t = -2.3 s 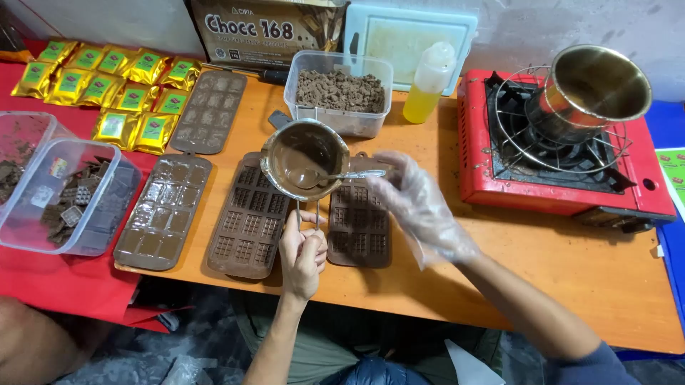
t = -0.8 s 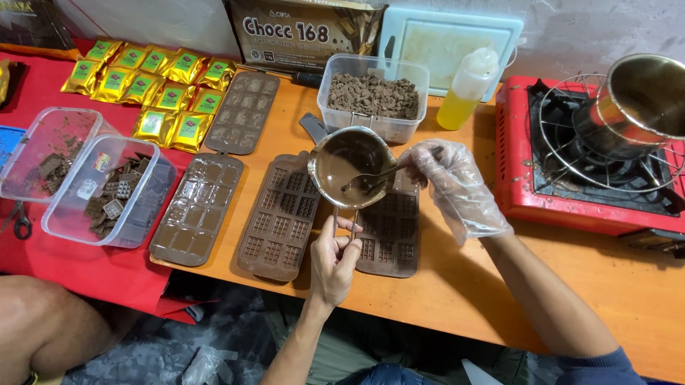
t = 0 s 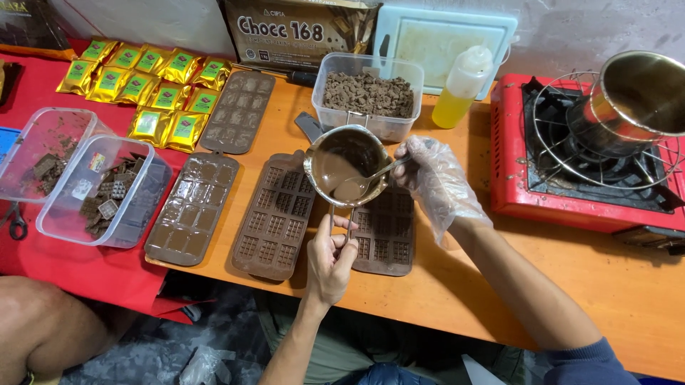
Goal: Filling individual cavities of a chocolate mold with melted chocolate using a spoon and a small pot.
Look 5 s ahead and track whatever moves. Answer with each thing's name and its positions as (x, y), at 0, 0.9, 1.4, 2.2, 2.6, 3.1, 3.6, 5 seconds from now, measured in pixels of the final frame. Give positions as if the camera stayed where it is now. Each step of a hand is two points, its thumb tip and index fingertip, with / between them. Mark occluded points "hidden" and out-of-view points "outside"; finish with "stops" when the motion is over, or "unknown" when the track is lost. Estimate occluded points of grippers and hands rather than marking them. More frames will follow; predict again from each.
small steel melting pot with wire handle: (348, 166) (338, 164) (336, 164) (336, 164) (330, 163) stops
metal spoon: (377, 175) (382, 174) (386, 169) (398, 157) (407, 160) (405, 175) (400, 179) (397, 179)
right hand: (407, 143)/(401, 148) (419, 136)/(415, 143) (426, 132)/(421, 140) (440, 123)/(437, 132) (450, 124)/(448, 135) (437, 140)/(427, 154) (424, 148)/(417, 159) (422, 149)/(416, 161)

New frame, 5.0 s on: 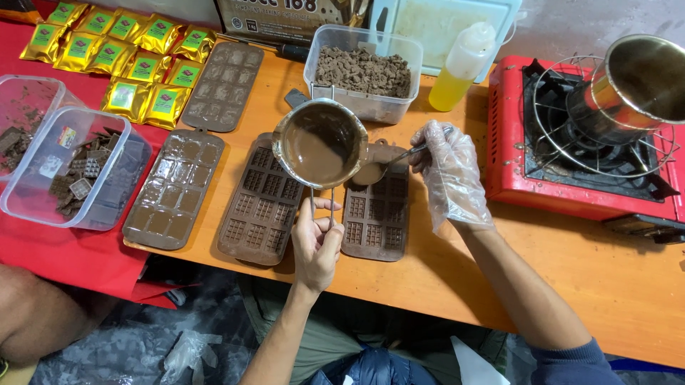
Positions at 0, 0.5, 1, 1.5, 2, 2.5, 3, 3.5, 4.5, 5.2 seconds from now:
metal spoon: (393, 161) (396, 160) (398, 159) (402, 160) (404, 160) (403, 161) (401, 161) (403, 160) (413, 162) (414, 162)
right hand: (420, 131)/(413, 143) (424, 131)/(418, 141) (426, 128)/(419, 140) (432, 128)/(424, 141) (436, 126)/(428, 139) (440, 128)/(436, 136) (441, 127)/(436, 137) (442, 127)/(440, 138) (452, 118)/(437, 136) (442, 124)/(432, 138)

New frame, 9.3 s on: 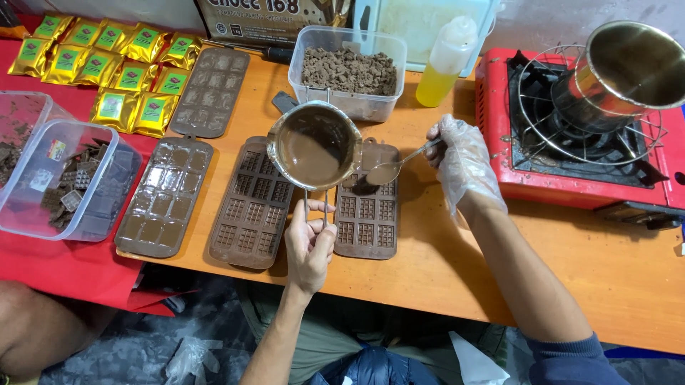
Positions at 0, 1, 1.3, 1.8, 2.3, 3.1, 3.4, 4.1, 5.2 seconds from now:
right hand: (441, 123)/(429, 138) (448, 116)/(433, 133) (460, 106)/(443, 126) (452, 108)/(441, 129) (447, 109)/(436, 126) (443, 114)/(431, 135) (444, 113)/(432, 133) (447, 111)/(433, 132) (446, 113)/(430, 139)

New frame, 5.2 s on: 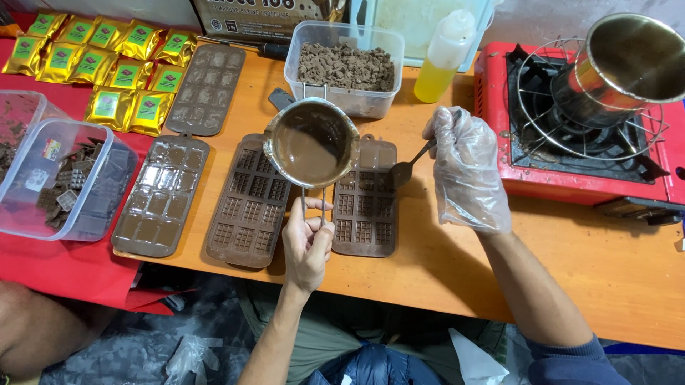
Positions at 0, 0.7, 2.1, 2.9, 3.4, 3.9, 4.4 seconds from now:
right hand: (444, 109)/(428, 135) (446, 108)/(427, 131) (431, 117)/(419, 140) (433, 117)/(419, 137) (443, 107)/(431, 134) (462, 100)/(446, 120) (460, 103)/(443, 122)

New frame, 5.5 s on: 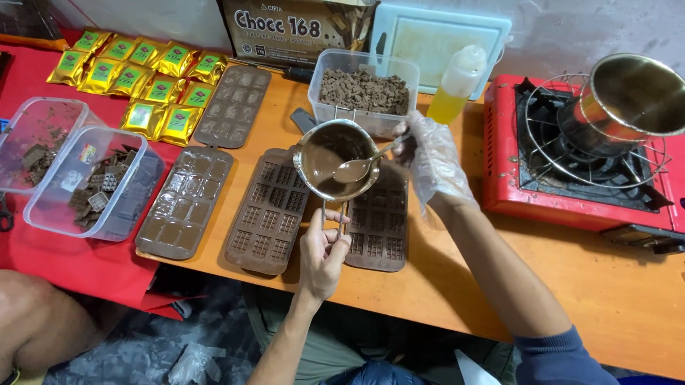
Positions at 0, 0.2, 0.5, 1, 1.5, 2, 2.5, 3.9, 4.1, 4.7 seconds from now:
metal spoon: (374, 157) (378, 156) (365, 169) (374, 170) (390, 164) (398, 160) (401, 165) (394, 169) stops
right hand: (405, 115)/(404, 128) (412, 110)/(404, 125) (399, 123)/(390, 141) (403, 120)/(393, 142) (415, 119)/(411, 134) (435, 120)/(428, 135) (434, 126)/(421, 144) (422, 133)/(407, 151) (421, 135)/(407, 153) (426, 130)/(409, 150)

